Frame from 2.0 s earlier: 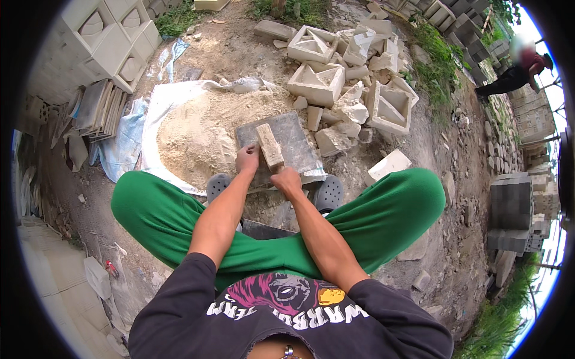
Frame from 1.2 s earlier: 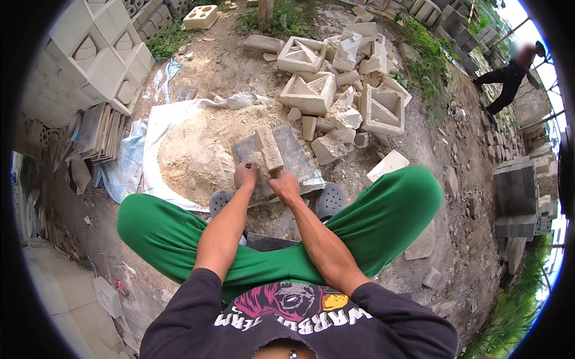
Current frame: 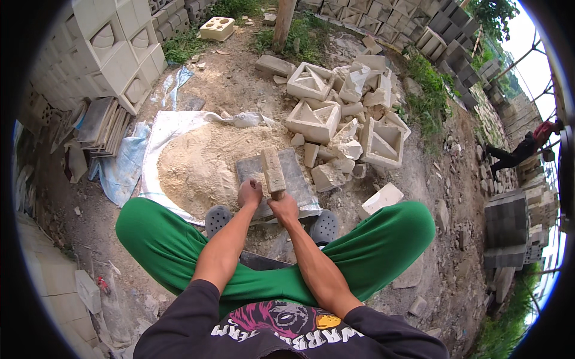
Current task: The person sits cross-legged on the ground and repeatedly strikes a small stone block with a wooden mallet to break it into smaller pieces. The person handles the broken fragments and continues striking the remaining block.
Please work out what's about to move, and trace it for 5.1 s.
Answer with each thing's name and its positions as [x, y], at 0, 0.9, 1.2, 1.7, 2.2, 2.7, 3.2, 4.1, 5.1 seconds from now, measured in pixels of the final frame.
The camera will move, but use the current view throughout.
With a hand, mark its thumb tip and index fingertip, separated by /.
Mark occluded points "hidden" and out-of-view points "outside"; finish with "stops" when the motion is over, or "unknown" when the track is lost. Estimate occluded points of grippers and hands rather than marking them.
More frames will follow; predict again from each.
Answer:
wooden mallet: [272, 171] [273, 171] [276, 176] [276, 182] [275, 178] [273, 177] [277, 178] [273, 166] [269, 160]
right hand: [272, 200]/[279, 200] [269, 201]/[276, 199] [271, 206]/[278, 206] [271, 211]/[279, 212] [271, 206]/[279, 206] [270, 205]/[277, 206] [272, 208]/[279, 207] [267, 196]/[273, 195] [267, 191]/[275, 189]

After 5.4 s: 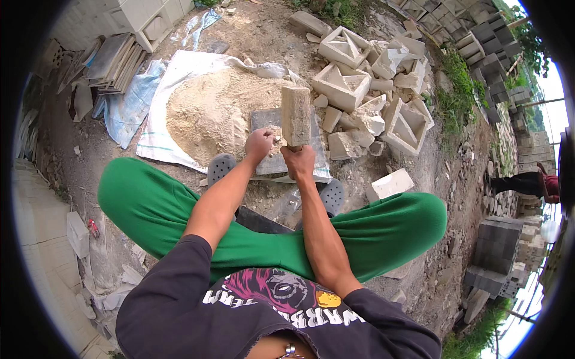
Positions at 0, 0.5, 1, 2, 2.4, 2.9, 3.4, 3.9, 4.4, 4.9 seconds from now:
wooden mallet: [296, 117] [292, 110] [287, 122] [310, 138] [294, 141] [288, 128] [294, 124] [282, 132] [277, 135] [286, 132]
left hand: [272, 136]/[272, 135] [250, 142]/[250, 140] [259, 147]/[255, 146] [270, 152]/[265, 149] [275, 143]/[272, 139] [270, 144]/[268, 138] [271, 139]/[272, 134] [257, 138]/[255, 133] [252, 138]/[249, 132] [256, 133]/[255, 119]
right hand: [284, 148]/[289, 153] [282, 144]/[288, 147] [281, 154]/[290, 152] [295, 165]/[297, 168] [284, 171]/[290, 175] [278, 159]/[286, 158] [282, 154]/[287, 156] [278, 163]/[285, 164] [278, 167]/[283, 167] [278, 159]/[284, 160]

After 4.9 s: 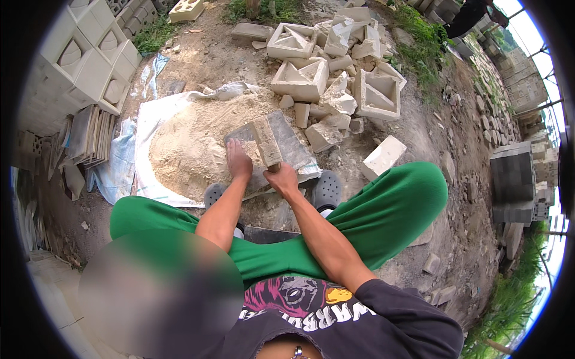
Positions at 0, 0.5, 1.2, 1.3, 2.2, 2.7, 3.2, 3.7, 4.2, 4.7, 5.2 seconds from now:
wooden mallet: [266, 143] [283, 136] [286, 145] [287, 145] [291, 144] [284, 142] [259, 143] [257, 139] [248, 143] [276, 131] [314, 139]
small crumbled stone fragments: [257, 153] [267, 151] [262, 153] [263, 153] [272, 147] [262, 151] [251, 153] stops
left hand: [241, 153]/[236, 140] [259, 153]/[256, 143] [265, 156]/[265, 153] [266, 154]/[266, 151] [266, 145]/[265, 146] [257, 154]/[254, 154] [242, 162]/[239, 158] [240, 163]/[240, 164] [235, 162]/[239, 166] [242, 160]/[243, 173] [247, 165]/[257, 179]
right hand: [267, 171]/[274, 170] [277, 167]/[284, 166] [279, 174]/[287, 177] [280, 174]/[287, 177] [282, 174]/[288, 175] [280, 172]/[288, 174] [264, 174]/[272, 172] [263, 172]/[273, 167] [258, 174]/[265, 170] [275, 165]/[282, 162] [297, 163]/[301, 170]

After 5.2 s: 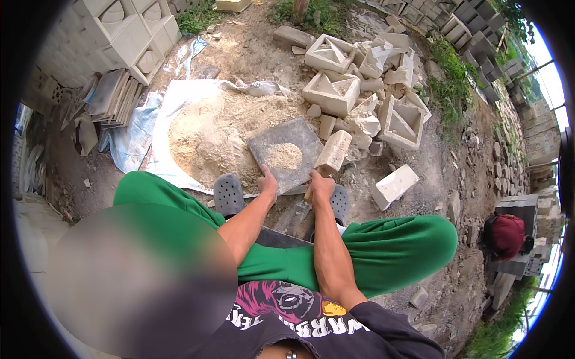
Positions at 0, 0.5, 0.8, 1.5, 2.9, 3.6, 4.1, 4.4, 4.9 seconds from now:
wooden mallet: [333, 153] [350, 148] [326, 149] [309, 125] [348, 145] [308, 153] [306, 158] [303, 160] [300, 160]
gray square tile: [287, 154] [282, 134] [257, 107] [261, 114] [289, 147] [291, 152] [298, 156] stops
left hand: [263, 163]/[269, 179] [250, 142]/[256, 154] [233, 126]/[239, 127] [244, 128]/[247, 123] [268, 156]/[262, 152] [276, 160]/[272, 156] [279, 132]/[275, 128] [300, 121]/[297, 115] [326, 109]/[318, 116]
right hand: [312, 172]/[314, 179] [321, 161]/[322, 165] [303, 168]/[304, 175] [287, 154]/[291, 153] [320, 164]/[321, 166] [296, 181]/[302, 184] [295, 183]/[299, 190] stops

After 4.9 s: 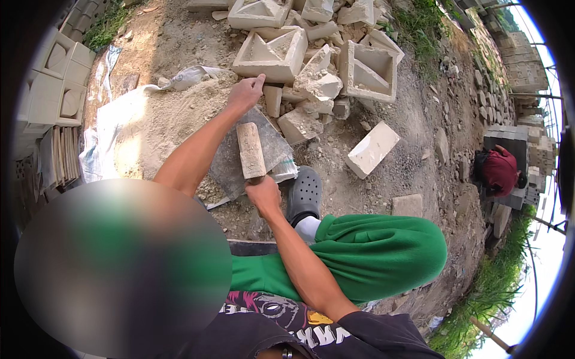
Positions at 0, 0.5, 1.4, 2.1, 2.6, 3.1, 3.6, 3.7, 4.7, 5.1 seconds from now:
wooden mallet: [251, 151] [250, 162] [247, 148] [243, 150] [245, 148] [246, 147] [257, 142] [259, 143] [266, 135] [261, 139]
broken white stone block chunk: [317, 80] [322, 80] [316, 74] [309, 86] [320, 70] [306, 60] [209, 116] [204, 132] [216, 140] [215, 139]
left hand: [265, 81]/[258, 89] [331, 62]/[315, 48] [317, 59]/[322, 48] [307, 66]/[310, 66] [311, 61]/[311, 57] [299, 72]/[299, 68] [209, 119]/[200, 117] [202, 134]/[197, 133] [203, 143]/[195, 151] [205, 139]/[198, 143]
right hand: [249, 183]/[257, 182] [245, 184]/[253, 183] [243, 183]/[252, 180] [239, 183]/[245, 182] [238, 182]/[246, 181] [239, 179]/[249, 179] [241, 174]/[245, 176] [241, 174]/[246, 175] [261, 170]/[271, 170] [254, 173]/[260, 176]

